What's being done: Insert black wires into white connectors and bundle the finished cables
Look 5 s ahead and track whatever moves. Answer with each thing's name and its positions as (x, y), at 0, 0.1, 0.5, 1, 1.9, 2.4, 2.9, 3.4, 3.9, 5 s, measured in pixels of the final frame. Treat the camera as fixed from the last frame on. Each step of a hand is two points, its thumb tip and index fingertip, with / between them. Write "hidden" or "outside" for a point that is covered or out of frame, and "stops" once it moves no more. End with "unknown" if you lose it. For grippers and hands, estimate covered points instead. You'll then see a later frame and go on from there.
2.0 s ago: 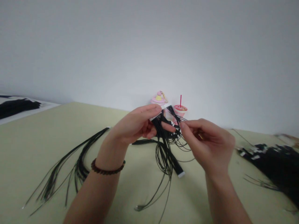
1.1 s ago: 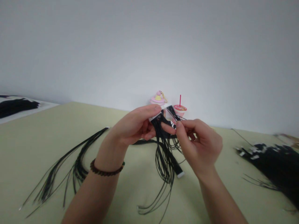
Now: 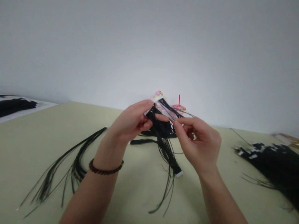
black wire harness with white connectors: (156, 120) (151, 118) (156, 125) (150, 116) (152, 117) (150, 116) (153, 118) (155, 120) (158, 123) (167, 130)
left hand: (157, 104)/(156, 111) (152, 101)/(149, 108) (161, 108)/(158, 114) (148, 96)/(145, 105) (149, 99)/(149, 107) (145, 97)/(144, 104) (149, 99)/(147, 106) (155, 101)/(151, 109) (160, 103)/(156, 112) (171, 113)/(171, 121)
right hand: (178, 123)/(176, 125) (183, 122)/(182, 122) (206, 113)/(211, 112) (202, 112)/(206, 109) (190, 123)/(188, 127) (215, 143)/(210, 138) unknown

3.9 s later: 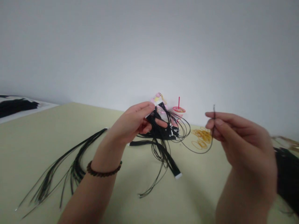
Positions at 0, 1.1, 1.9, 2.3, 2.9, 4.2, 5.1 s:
black wire harness with white connectors: (156, 124) (165, 132) (165, 132) (166, 133) (168, 134) (149, 120) (157, 123)
left hand: (158, 106)/(155, 114) (170, 115)/(169, 123) (171, 116)/(168, 124) (171, 117)/(170, 126) (173, 120)/(171, 129) (147, 101)/(147, 108) (160, 107)/(156, 114)
right hand: (212, 121)/(208, 114) (181, 125)/(179, 129) (179, 125)/(176, 131) (181, 124)/(177, 132) (181, 124)/(177, 131) (176, 130)/(181, 125) (164, 130)/(161, 134)

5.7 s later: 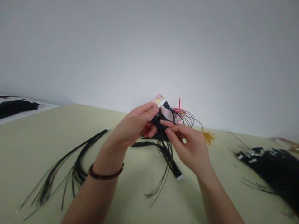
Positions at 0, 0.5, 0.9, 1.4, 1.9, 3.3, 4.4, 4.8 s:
black wire harness with white connectors: (159, 124) (156, 123) (157, 125) (161, 130) (161, 130) (165, 136) (150, 119) (162, 125)
left hand: (162, 108)/(160, 116) (157, 106)/(156, 112) (157, 106)/(157, 113) (165, 111)/(169, 122) (165, 112)/(169, 122) (174, 122)/(170, 134) (149, 102)/(148, 108) (162, 109)/(160, 115)
right hand: (168, 131)/(165, 136) (196, 138)/(196, 139) unknown

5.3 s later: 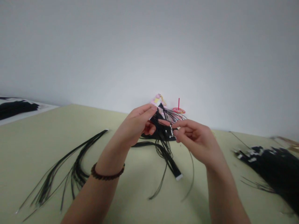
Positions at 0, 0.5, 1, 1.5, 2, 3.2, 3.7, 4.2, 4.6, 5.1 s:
black wire harness with white connectors: (158, 125) (158, 128) (159, 132) (161, 132) (161, 132) (161, 133) (162, 135) (164, 135) (152, 126) (151, 122)
left hand: (159, 108)/(157, 115) (160, 109)/(160, 119) (163, 113)/(164, 124) (166, 116)/(166, 127) (166, 116)/(168, 128) (166, 116)/(167, 128) (169, 119)/(167, 129) (171, 121)/(169, 133) (155, 107)/(155, 117) (150, 101)/(149, 110)
right hand: (174, 132)/(172, 131) (284, 113)/(271, 110) (251, 114)/(252, 117) (175, 131)/(174, 139) (174, 132)/(173, 139) (174, 129)/(173, 136) (177, 128)/(174, 134) (174, 128)/(171, 133) (188, 121)/(187, 121) (195, 114)/(195, 118)

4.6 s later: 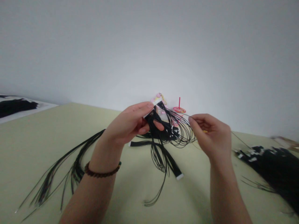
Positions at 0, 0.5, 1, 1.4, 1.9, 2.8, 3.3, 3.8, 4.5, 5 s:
black wire harness with white connectors: (154, 124) (153, 121) (161, 123) (161, 123) (158, 123) (160, 127) stops
left hand: (157, 106)/(157, 116) (152, 100)/(151, 109) (162, 105)/(161, 113) (162, 106)/(161, 113) (157, 104)/(160, 112) (163, 111)/(164, 119) (165, 111)/(168, 124) stops
right hand: (190, 121)/(189, 120) (197, 113)/(197, 117) (166, 131)/(162, 133) (173, 130)/(169, 132) outside/(272, 115) (179, 128)/(176, 135) stops

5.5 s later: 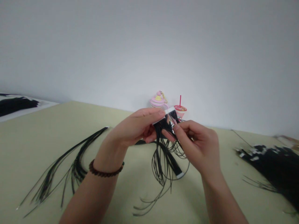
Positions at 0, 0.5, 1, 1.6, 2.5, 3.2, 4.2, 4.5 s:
black wire harness with white connectors: (162, 130) (164, 133) (147, 123) (149, 121) (159, 122) stops
left hand: (169, 115)/(169, 128) (169, 116)/(168, 127) (152, 108)/(149, 118) (150, 101)/(149, 109) (159, 104)/(159, 111) (160, 103)/(161, 111) (163, 105)/(161, 114) (161, 104)/(160, 113)
right hand: (177, 128)/(174, 136) (175, 126)/(173, 132) (185, 123)/(189, 124) (192, 118)/(195, 118) (169, 130)/(165, 131) (167, 130)/(164, 129) (165, 126)/(162, 130) (165, 129)/(162, 133)

